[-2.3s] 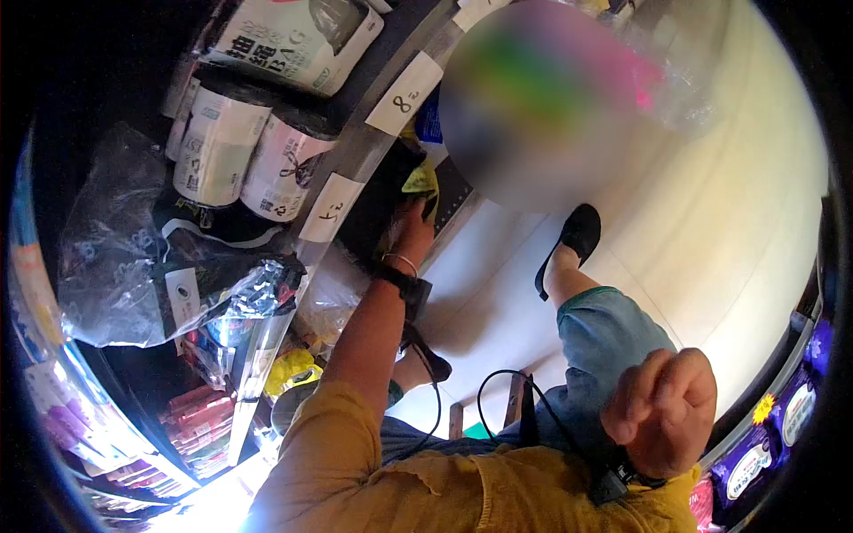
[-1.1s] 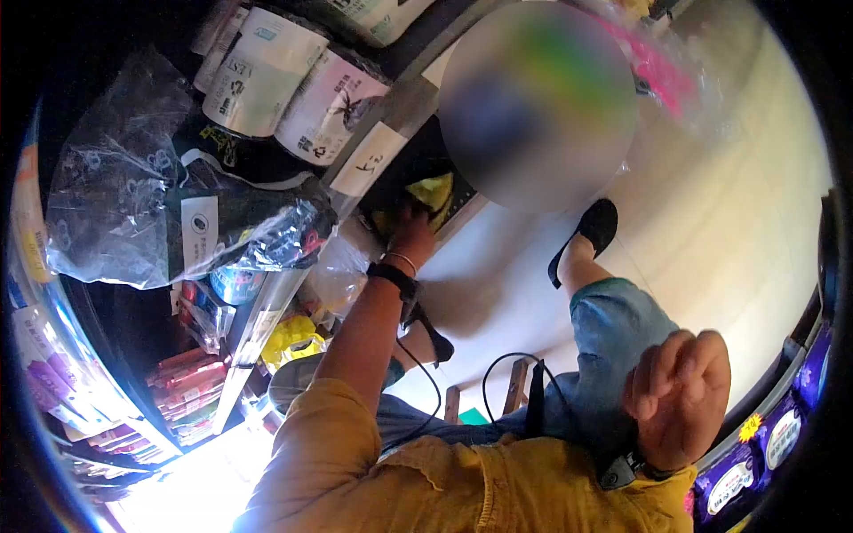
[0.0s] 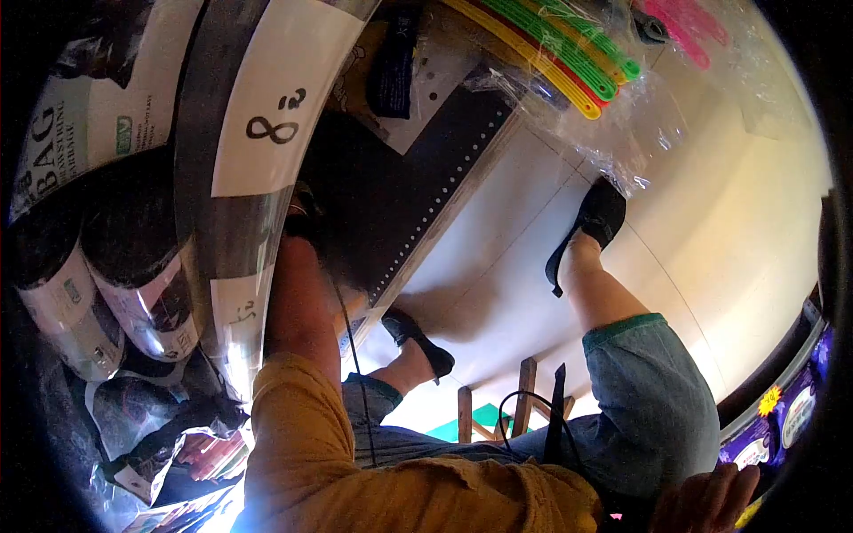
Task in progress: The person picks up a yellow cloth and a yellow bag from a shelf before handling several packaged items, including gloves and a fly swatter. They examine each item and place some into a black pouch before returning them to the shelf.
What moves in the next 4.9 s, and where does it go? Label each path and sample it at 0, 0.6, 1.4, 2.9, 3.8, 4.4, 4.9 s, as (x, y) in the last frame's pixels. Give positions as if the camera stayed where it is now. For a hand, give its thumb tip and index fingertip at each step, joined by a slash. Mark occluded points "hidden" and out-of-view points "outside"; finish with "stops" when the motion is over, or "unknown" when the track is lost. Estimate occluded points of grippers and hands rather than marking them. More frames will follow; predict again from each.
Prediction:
yellow-green and black cloth: hidden hidden (371, 266) (398, 446) (408, 465) (414, 476) (418, 465)
yellow-topped clear bag of white packets: (290, 388) (290, 388) (290, 388) (294, 397) (311, 365) (344, 397) (407, 382)
left hand: (305, 183)/(298, 176) (322, 169)/(315, 159) (350, 296)/(348, 269) (379, 438)/(384, 429) (403, 456)/(399, 445) (398, 472)/(408, 463) (396, 460)/(408, 451)

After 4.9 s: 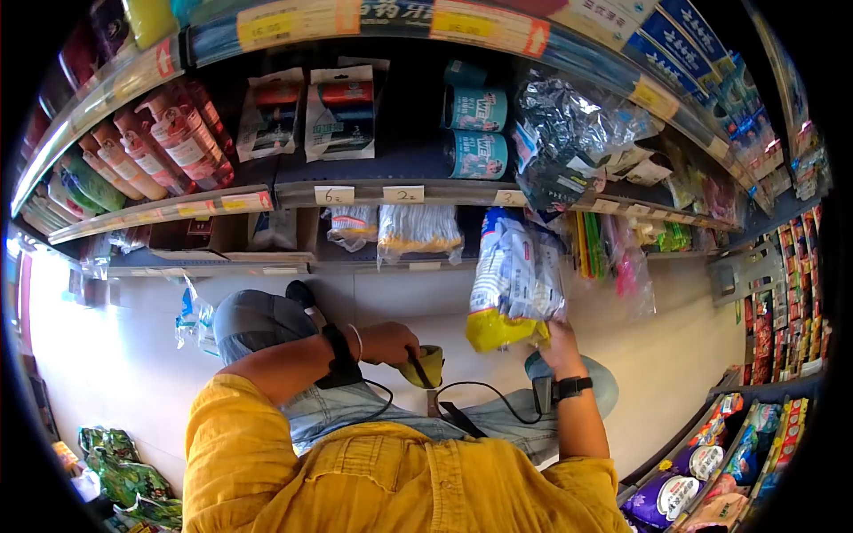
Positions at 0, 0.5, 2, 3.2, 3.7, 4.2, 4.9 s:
yellow-green and black cloth: (422, 366) (419, 337) (451, 282) (439, 286) (452, 305) (477, 314) (456, 315)
yellow-topped clear bag of white packets: (513, 282) (505, 247) (488, 236) stops
left hand: (404, 352)/(418, 351) (400, 327)/(411, 324) (416, 284)/(429, 268) (389, 274)/(402, 270) (439, 331)/(452, 315) (426, 308)/(431, 299) (428, 302)/(432, 294)
right hand: (543, 311)/(535, 302) (531, 240)/(527, 232) (509, 300)/(475, 267) (527, 285)/(517, 288) (506, 297)/(465, 303) (513, 308)/(495, 282) (498, 317)/(498, 286)

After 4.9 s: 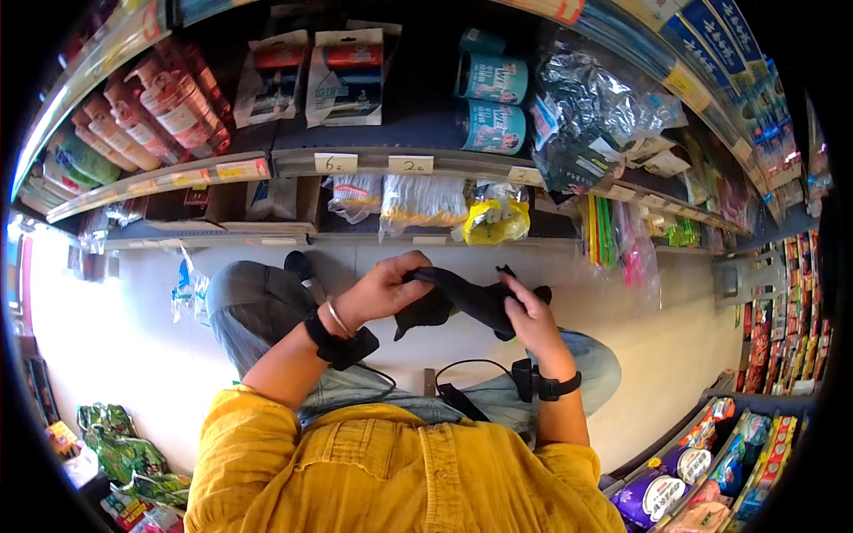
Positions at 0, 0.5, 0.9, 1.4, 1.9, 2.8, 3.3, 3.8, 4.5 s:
yellow-green and black cloth: (460, 297) (457, 283) (471, 311) (472, 301) (474, 328) (504, 285) (544, 302) (550, 268) (575, 291)
small wooden folding stool: (448, 392) (448, 392) (448, 392) (448, 392) (448, 392) (448, 392) (462, 380) hidden hidden
left hand: (431, 283)/(436, 275) (397, 251)/(397, 236) (463, 310)/(464, 300) (472, 316)/(477, 300) (466, 330)/(469, 305) (502, 282)/(498, 269) (537, 306)/(530, 290) (549, 278)/(536, 267) (573, 296)/(561, 283)
right hand: (504, 302)/(506, 269) (509, 305)/(517, 295) (469, 312)/(477, 293) (480, 306)/(487, 286) (492, 326)/(493, 301) (455, 371)/(457, 359) (449, 402)/(450, 400) unknown

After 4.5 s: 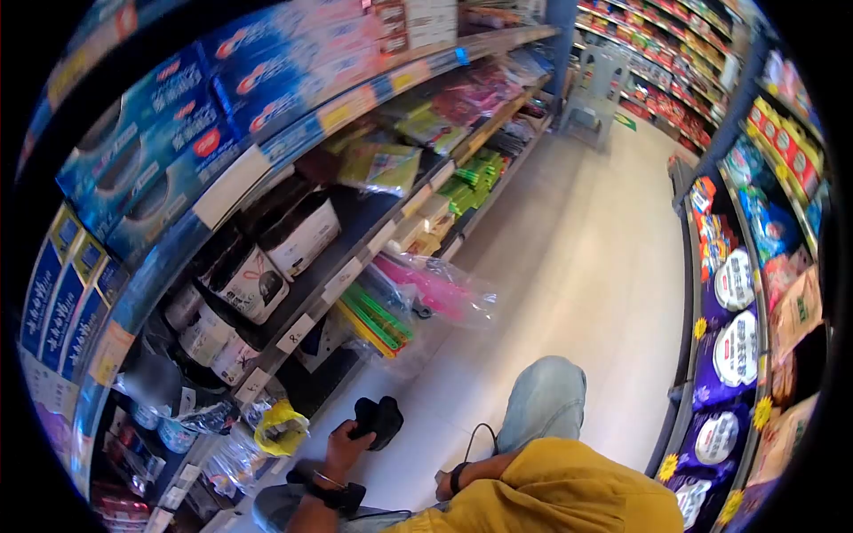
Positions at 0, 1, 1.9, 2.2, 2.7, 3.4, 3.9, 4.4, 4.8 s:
yellow-green and black cloth: (378, 420) (440, 387) (446, 385) (423, 400) (382, 423) (370, 444) (359, 436) (380, 426) (384, 418)
blue and yellow rubber glove packet: hidden hidden (315, 339) (315, 339) (315, 339) (315, 342) (314, 345) (336, 338) (340, 353)
small wooden folding stool: hidden (454, 480) (508, 405) stops
left hand: (373, 431)/(362, 426) (443, 406)/(435, 395) (445, 388)/(435, 375) (422, 393)/(410, 386) (406, 411)/(403, 402) (394, 427)/(387, 419) (379, 416)/(370, 410) (385, 409)/(378, 410) (380, 393)/(372, 391)

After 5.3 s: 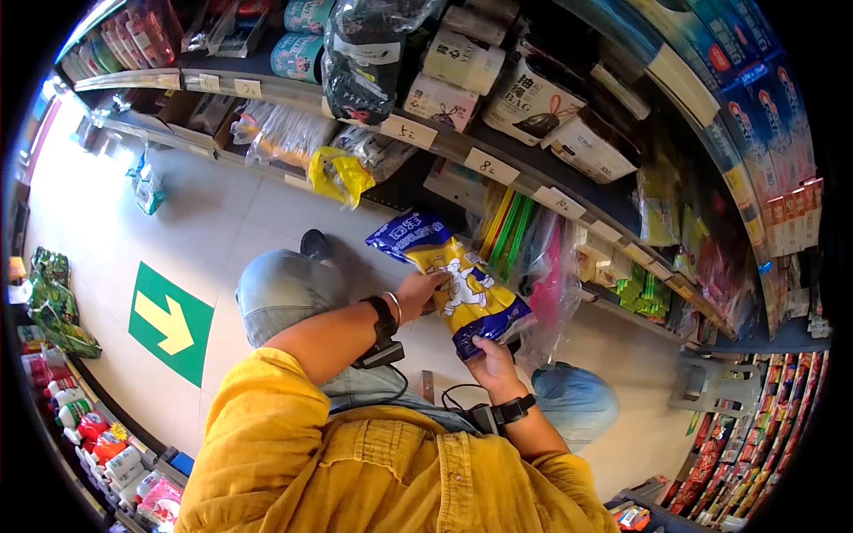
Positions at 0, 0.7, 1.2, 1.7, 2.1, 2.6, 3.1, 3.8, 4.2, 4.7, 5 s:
yellow-green and black cloth: hidden hidden (532, 294) (506, 303) (462, 316) (478, 219) (460, 293) (463, 273) (445, 255) (503, 222) (500, 223)
blue and yellow rubber glove packet: (454, 281) (480, 304) (463, 294) (457, 279) (437, 247) (448, 294) (430, 243) (436, 256) (424, 242) (449, 260) (443, 257)
left hand: (451, 267)/(449, 268) (463, 317)/(471, 298) (455, 314)/(465, 300) (461, 324)/(477, 273) (426, 244)/(456, 248) (441, 268)/(469, 275) (418, 239)/(452, 243) (427, 275)/(447, 261) (429, 291)/(442, 271) (435, 308)/(456, 287) (423, 293)/(445, 276)
right hand: (476, 333)/(476, 310) (496, 307)/(458, 306) (535, 307)/(534, 281) (507, 331)/(523, 298) (465, 357)/(460, 327) (497, 247)/(504, 206) (467, 321)/(462, 291) (472, 298)/(471, 267) (457, 303)/(443, 270) (515, 255)/(512, 218) (511, 264)/(507, 230)

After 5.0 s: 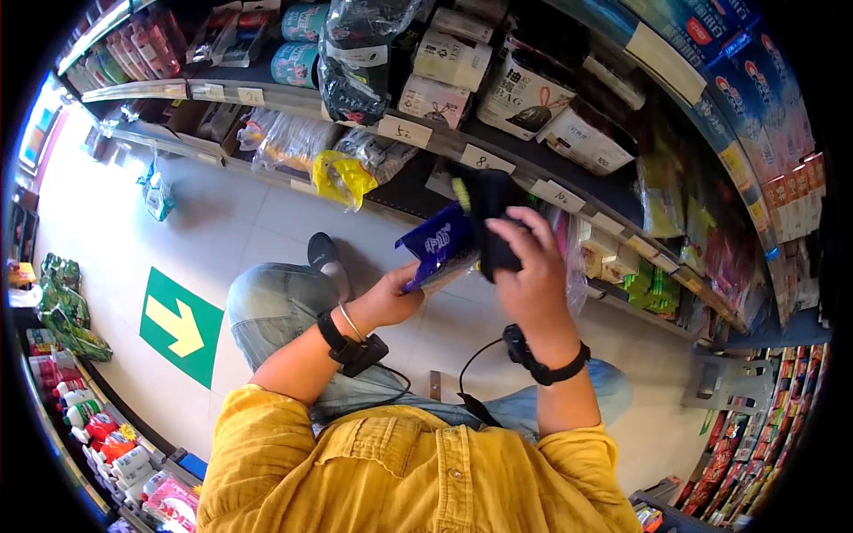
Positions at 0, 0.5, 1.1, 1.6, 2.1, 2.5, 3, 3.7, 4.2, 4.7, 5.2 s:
yellow-green and black cloth: (490, 213) (585, 232) (540, 242) (439, 245) (476, 344) (601, 297) (446, 284) (566, 273) (454, 349) (498, 362) (456, 361)
blue and yellow rubber glove packet: (440, 251) (470, 254) (452, 266) (420, 218) (386, 206) (398, 220) (376, 203) (387, 201) (392, 210) (389, 219) (359, 245)
left hand: (421, 288)/(443, 270) (439, 278)/(455, 243) (426, 282)/(437, 257) (396, 224)/(432, 215) (338, 194)/(384, 179) (319, 190)/(358, 168) (335, 198)/(385, 181) (335, 194)/(383, 173) (327, 196)/(375, 178) (317, 217)/(366, 178) (298, 221)/(338, 179)
right hand: (504, 254)/(497, 219) (607, 253)/(607, 217) (563, 264)/(555, 228) (464, 295)/(449, 253) (496, 342)/(484, 321) (638, 303)/(636, 279) (453, 319)/(441, 294) (579, 325)/(590, 300) (463, 334)/(462, 313) (529, 331)/(497, 304) (460, 320)/(446, 312)

